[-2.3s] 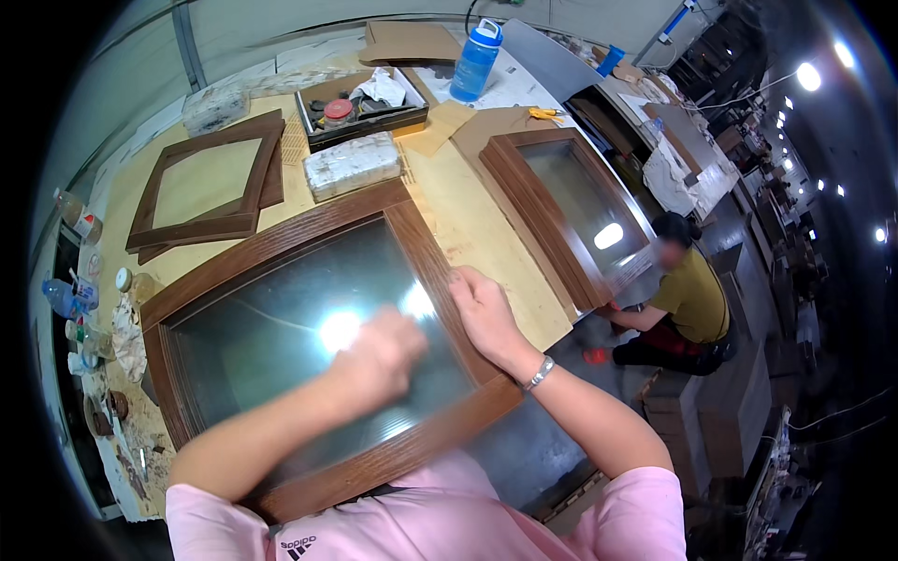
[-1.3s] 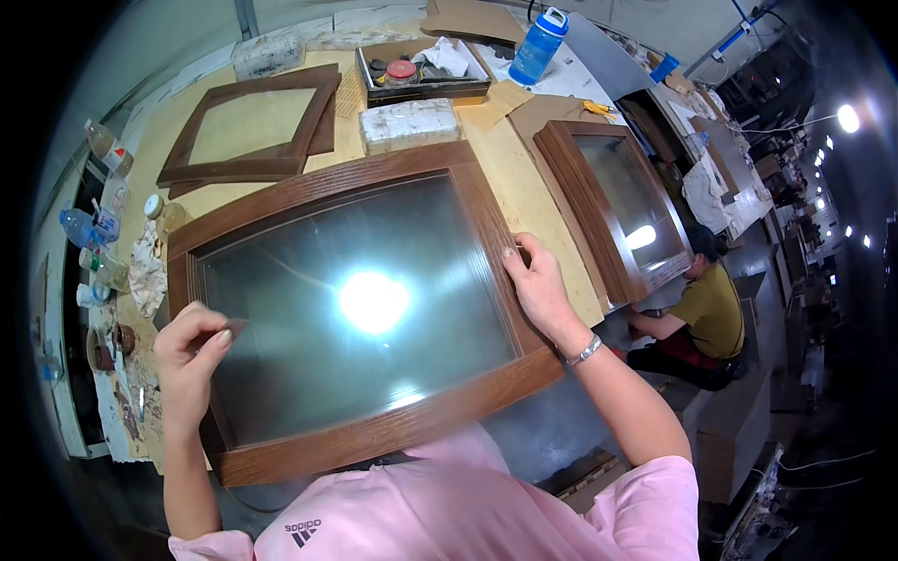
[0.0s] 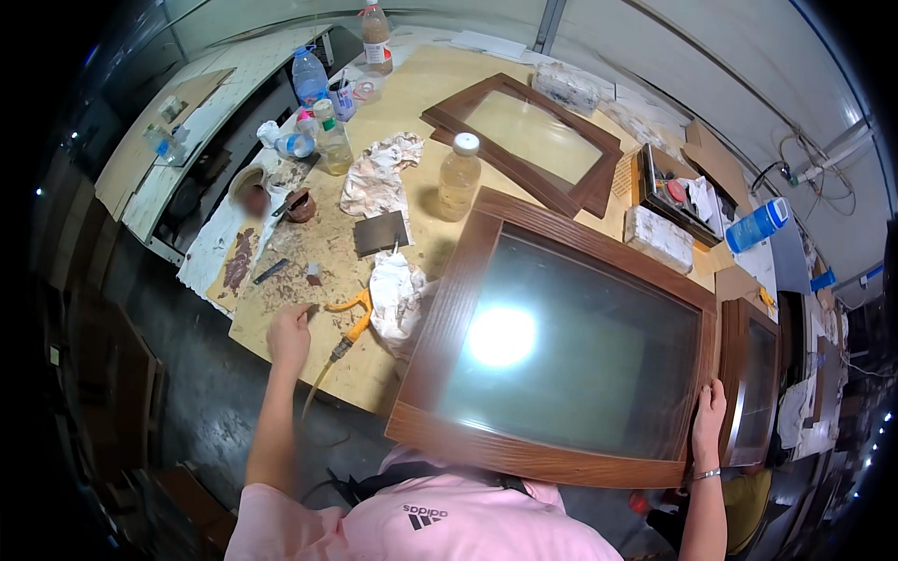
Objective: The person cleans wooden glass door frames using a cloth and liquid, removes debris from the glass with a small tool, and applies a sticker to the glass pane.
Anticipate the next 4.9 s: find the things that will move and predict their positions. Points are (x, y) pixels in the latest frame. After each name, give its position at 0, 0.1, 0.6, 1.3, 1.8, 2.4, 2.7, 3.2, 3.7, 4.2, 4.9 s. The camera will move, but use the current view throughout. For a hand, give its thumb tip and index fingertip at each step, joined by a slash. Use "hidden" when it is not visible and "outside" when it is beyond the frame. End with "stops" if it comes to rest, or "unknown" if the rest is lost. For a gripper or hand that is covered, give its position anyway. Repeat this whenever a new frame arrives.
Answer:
large wooden door frame with glass pane: (575, 351) (577, 350) (577, 356) (564, 342) (550, 341) (557, 337) (581, 340) (578, 347) (579, 356) stops
yellow air blow gun: (355, 318) (355, 318) (319, 275) (387, 383) (383, 450) (307, 281) (353, 271) (347, 265) stops
small gray block: (314, 271) (314, 271) (314, 271) (314, 271) (314, 271) hidden hidden hidden (437, 245) (474, 199) (456, 234)
left hand: (303, 317)/(305, 309) (312, 313)/(313, 301) (327, 297)/(315, 277) (390, 408)/(366, 379) (393, 461)/(362, 432) (326, 280)/(317, 295) (351, 259)/(336, 273) (324, 271)/(317, 259) (435, 250)/(430, 236) (467, 198)/(469, 192) (452, 243)/(453, 236)
right hand: (706, 385)/(705, 381) (705, 385)/(704, 382) (706, 385)/(705, 387) (681, 323)/(701, 302) (672, 293)/(686, 274) (683, 297)/(696, 277) (692, 303)/(702, 282) (690, 304)/(702, 282) stops

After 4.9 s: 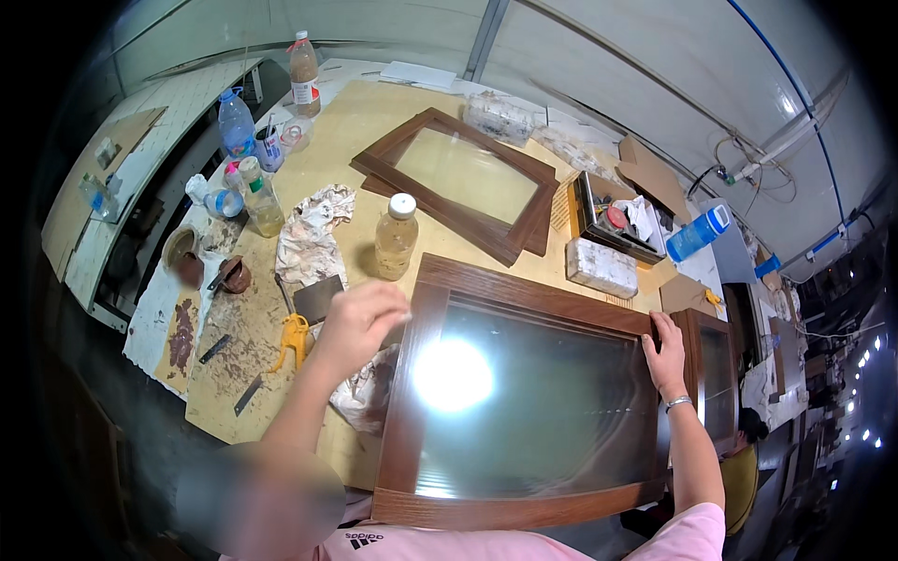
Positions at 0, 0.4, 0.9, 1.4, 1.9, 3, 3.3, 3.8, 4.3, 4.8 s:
large wooden door frame with glass pane: (540, 397) (540, 395) (534, 401) (536, 405) (540, 397) (520, 403) (524, 405) (524, 394) (533, 395) (543, 398)
small gray block: (406, 314) (407, 308) (417, 269) (397, 357) (396, 309) hidden hidden hidden (175, 345) (179, 341)
left hand: (401, 319)/(402, 311) (401, 307)/(405, 300) (417, 261)/(418, 255) (391, 361)/(395, 354) (389, 316)/(394, 308) (259, 304)/(266, 292) (244, 336)/(248, 320) (225, 342)/(231, 329) (176, 347)/(170, 336) (182, 346)/(175, 332)
right hand: (644, 339)/(654, 313) (646, 337)/(655, 312) (646, 340)/(654, 315) (647, 340)/(655, 316) (645, 336)/(654, 311) (627, 324)/(637, 308) (626, 323)/(635, 309) (521, 270)/(528, 278) (510, 266)/(527, 290) (521, 267)/(536, 291)

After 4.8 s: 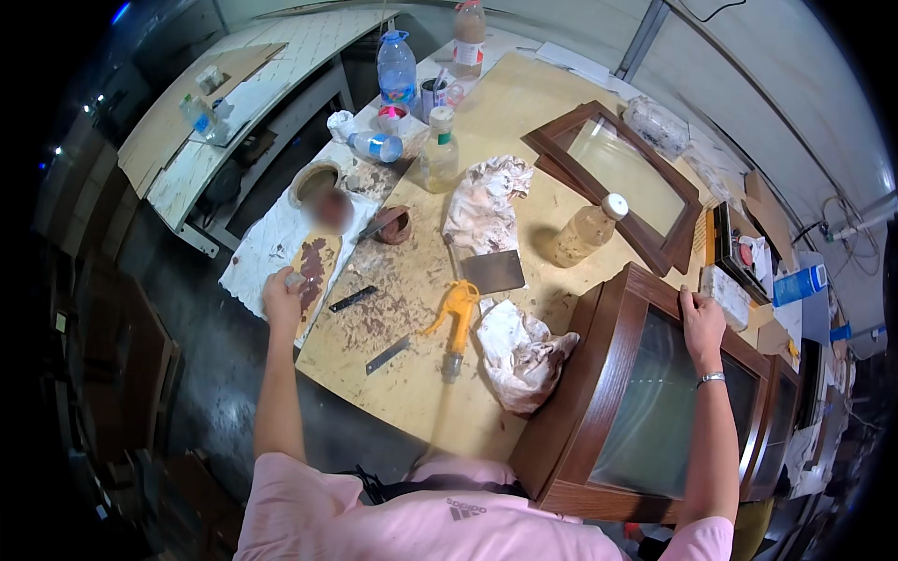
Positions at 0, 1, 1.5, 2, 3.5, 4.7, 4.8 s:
large wooden door frame with glass pane: (671, 407) (677, 415) (670, 421) (667, 421) (664, 405) (648, 391) (649, 388)
small gray block: (296, 280) (299, 262) (584, 330) (594, 281) (502, 492) (493, 508) (495, 506)
left hand: (297, 285)/(291, 270) (298, 269)/(291, 255) (585, 342)/(595, 320) (603, 283)/(608, 264) (509, 501)/(524, 482) (498, 520)/(509, 508) (501, 519)/(513, 508)
right hand: (684, 287)/(686, 310) (676, 288)/(680, 309) (673, 289)/(675, 310) (672, 290)/(674, 308) (674, 282)/(675, 299) (670, 276)/(671, 293) (671, 276)/(671, 292)

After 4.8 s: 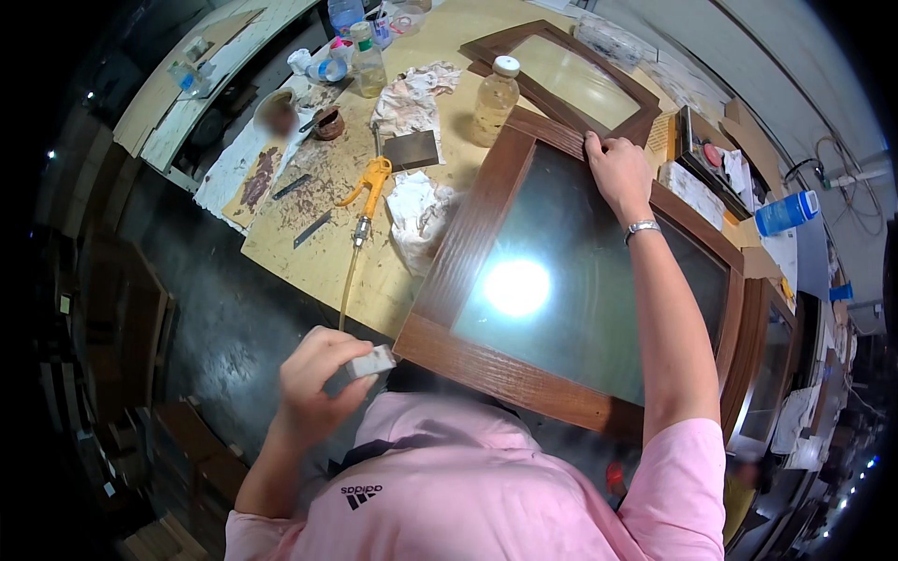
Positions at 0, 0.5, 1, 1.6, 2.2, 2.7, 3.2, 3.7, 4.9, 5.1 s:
large wooden door frame with glass pane: (586, 271) (600, 274) (598, 276) (601, 276) (602, 280) (604, 283) (615, 298) (617, 305) (595, 294) (600, 293)
small gray block: (372, 363) (380, 316) (383, 291) (322, 209) stops
stained white wiping cloth: (421, 219) (421, 219) (421, 219) (424, 220) (448, 224) (404, 343) (518, 178) (461, 311) (507, 259) (518, 279)
left hand: (369, 374)/(371, 350) (373, 332)/(384, 306) (377, 299)/(380, 274) (414, 231)/(414, 199) (468, 246)/(470, 208) (382, 373)/(391, 366) (523, 190)/(549, 160) (426, 331)/(457, 311) (461, 264)/(506, 244) (489, 296)/(542, 285)
right hand: (589, 137)/(600, 162) (512, 376)/(521, 350) (496, 386)/(501, 359) (496, 390)/(507, 360) (469, 372)/(499, 347) (471, 370)/(500, 343) (472, 370)/(500, 347) (460, 364)/(489, 340) (695, 385)/(712, 391) (696, 387)/(710, 391)

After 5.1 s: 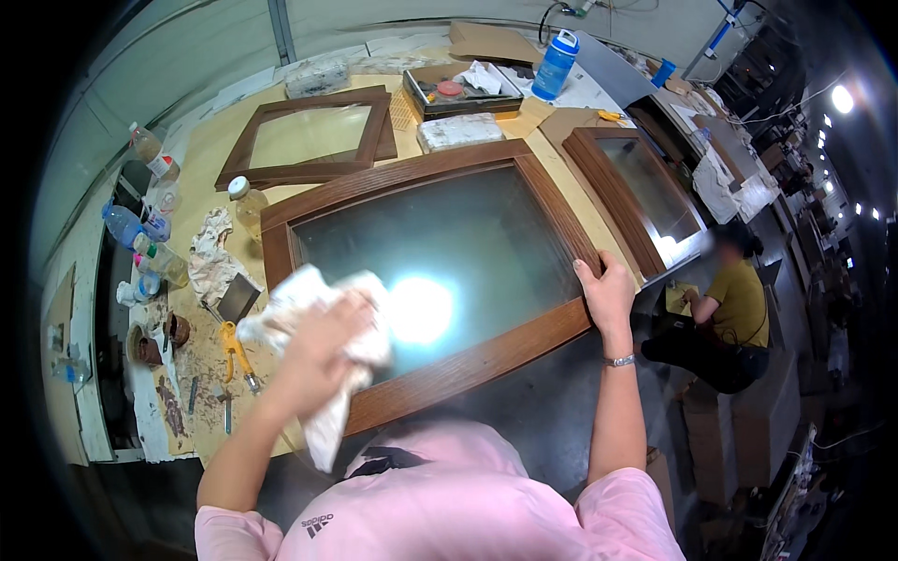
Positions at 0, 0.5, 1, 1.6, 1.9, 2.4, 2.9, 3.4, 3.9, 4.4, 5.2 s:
stained white wiping cloth: (333, 337) (444, 307) (507, 245) (434, 210) (385, 207) (459, 195) (391, 201) (456, 163) (458, 168) stops
left hand: (348, 357)/(371, 318) (465, 342)/(502, 322) (524, 260)/(555, 241) (473, 235)/(481, 204) (414, 216)/(428, 191) (506, 201)/(501, 173) (415, 176)/(421, 162) (474, 141)/(478, 129) (471, 166)/(476, 142) (493, 150)/(481, 154) (489, 153)/(487, 147)
right hand: (578, 263)/(597, 252) (595, 252)/(595, 255) (589, 254)/(593, 258) (581, 270)/(597, 259) (577, 270)/(596, 257) (572, 276)/(594, 260) (564, 283)/(592, 260) (564, 285)/(592, 260) (568, 291)/(596, 263) (566, 293)/(593, 264) (562, 295)/(593, 263)

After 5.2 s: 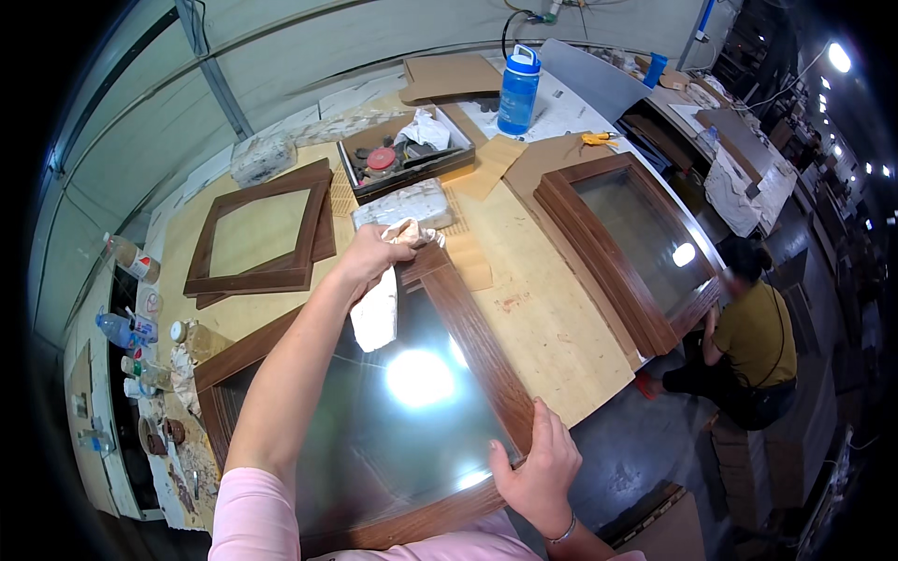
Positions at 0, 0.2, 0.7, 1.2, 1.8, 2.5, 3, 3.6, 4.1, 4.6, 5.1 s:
large wooden door frame with glass pane: (368, 410) (368, 410) (361, 415) (376, 419) (382, 411) (394, 404) (342, 425) stops
stained white wiping cloth: (386, 273) (391, 274) (423, 344) (399, 345) (322, 406) (226, 432) (215, 467) (202, 437) (223, 426) (238, 418) (236, 416)
white-capped bottle of yellowish liquid: (199, 341) (199, 341) (199, 341) (199, 341) (199, 341) (199, 341) (199, 341) (199, 341) (217, 331) (206, 347) (213, 318)
left hand: (412, 255)/(414, 243) (415, 257)/(417, 245) (408, 412)/(442, 393) (424, 414)/(432, 358) (352, 460)/(358, 417) (233, 454)/(228, 433) (188, 469)/(198, 451) (216, 494)/(194, 470) (217, 420)/(212, 406) (222, 409)/(211, 380) (221, 406)/(209, 373)
right hand: (493, 444)/(538, 400) (495, 443)/(541, 399) (498, 446)/(538, 401) (521, 428)/(548, 393) (462, 320)/(500, 301) (479, 300)/(513, 297) (262, 410)/(230, 368) (180, 398)/(176, 395) (216, 332)/(220, 305) (204, 362)/(198, 352) (214, 369)/(213, 362)

